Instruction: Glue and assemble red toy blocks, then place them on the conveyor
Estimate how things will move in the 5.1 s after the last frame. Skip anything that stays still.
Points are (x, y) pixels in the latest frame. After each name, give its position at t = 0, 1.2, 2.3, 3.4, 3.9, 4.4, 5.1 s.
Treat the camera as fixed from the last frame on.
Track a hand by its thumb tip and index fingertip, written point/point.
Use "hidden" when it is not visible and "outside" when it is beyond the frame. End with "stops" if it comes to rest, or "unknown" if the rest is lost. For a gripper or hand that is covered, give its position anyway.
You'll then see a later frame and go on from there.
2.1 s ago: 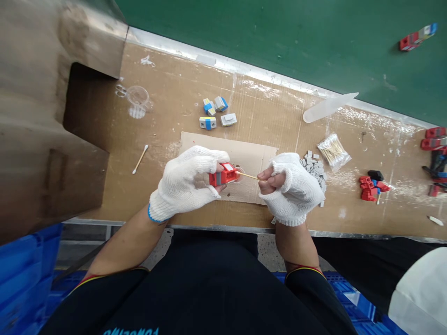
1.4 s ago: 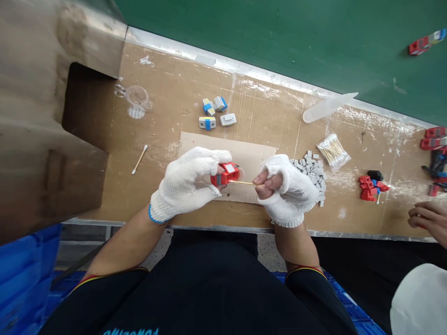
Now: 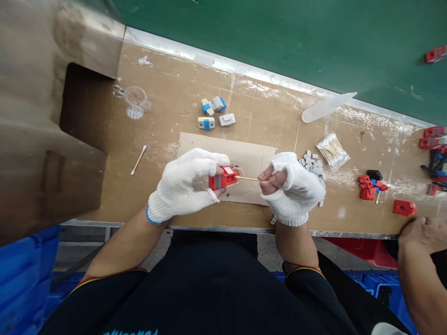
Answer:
red toy cab block: (223, 178) (224, 177) (219, 177) (179, 144) (197, 198) (221, 257) (219, 254)
cotton swab with red-stained tip: (252, 179) (247, 185) (267, 177) (239, 185) stops
grey, yellow and blue toy block: (227, 119) (227, 119) (227, 119) (229, 121) (328, 185) (233, 306) (222, 294)
left hand: (227, 186)/(223, 179) (226, 188)/(225, 178) (221, 188)/(212, 177) (175, 157)/(172, 131) (187, 210)/(207, 174) (212, 253)/(232, 231) (241, 291)/(243, 223)
right hand: (253, 176)/(263, 188) (250, 183)/(259, 198) (274, 175)/(280, 189) (236, 129)/(235, 129) (319, 175)/(318, 164) (241, 270)/(242, 261) (237, 266)/(242, 245)

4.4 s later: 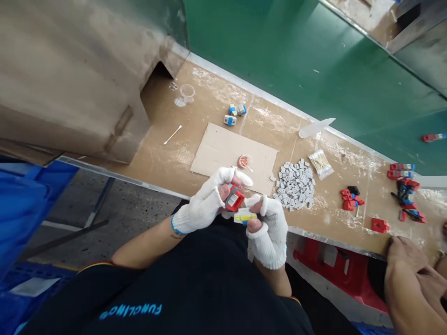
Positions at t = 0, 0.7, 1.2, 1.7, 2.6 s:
red toy cab block: (234, 198) (229, 205) (234, 212) (236, 200) (235, 196)
grey, yellow and blue toy block: (244, 217) (237, 211) (240, 221) (239, 207) (232, 208)
left hand: (232, 185)/(242, 187) (242, 237)/(252, 182) (243, 248)/(243, 192) (249, 209)/(244, 201) (247, 211)/(242, 203)
right hand: (246, 217)/(246, 216) (243, 212)/(246, 208) (248, 232)/(249, 226) (242, 218)/(238, 201) (243, 225)/(237, 196)

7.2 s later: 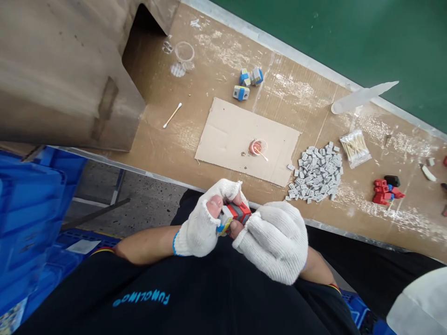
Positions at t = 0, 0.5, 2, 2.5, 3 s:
red toy cab block: (240, 212) (237, 214) (238, 237) (240, 239) (242, 227)
grey, yellow and blue toy block: (224, 221) (226, 222) (240, 217) (243, 218) (236, 212)
right hand: (234, 226)/(239, 242) (230, 230)/(234, 234) (246, 237)/(244, 239) (246, 233)/(245, 240) (249, 241)/(255, 210)

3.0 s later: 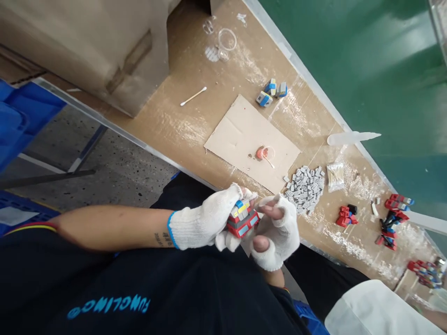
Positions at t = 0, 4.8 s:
right hand: (247, 237)/(261, 209) (262, 209)/(246, 214)

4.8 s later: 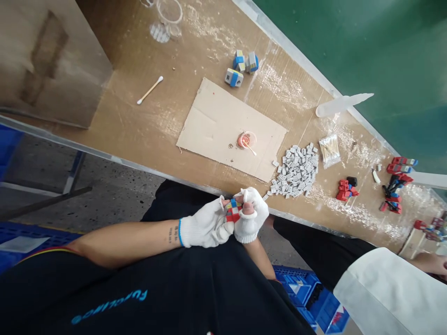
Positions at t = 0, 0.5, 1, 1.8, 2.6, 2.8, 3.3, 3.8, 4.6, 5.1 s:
red toy cab block: (233, 215) (237, 212) (245, 213) (243, 221) (244, 217) (244, 216) (244, 216) (244, 216) (244, 217) (247, 214)
grey, yellow and blue toy block: (230, 204) (235, 200) (242, 202) (242, 208) (244, 204) stops
left hand: (232, 199)/(232, 216) (232, 194)/(234, 214) (230, 198)/(234, 223) (242, 228)/(221, 204) (241, 222)/(223, 205) (241, 222)/(222, 205) (241, 223)/(223, 205) (241, 222)/(222, 205) (241, 222)/(225, 205) (247, 220)/(227, 204)
right hand: (248, 203)/(235, 209) (257, 206)/(238, 203) (274, 209)/(250, 208) (271, 217)/(245, 211) (278, 218)/(248, 208) (278, 217)/(247, 207) (277, 215)/(249, 206) (276, 213)/(249, 209) (267, 215)/(245, 208) (274, 212)/(250, 208)

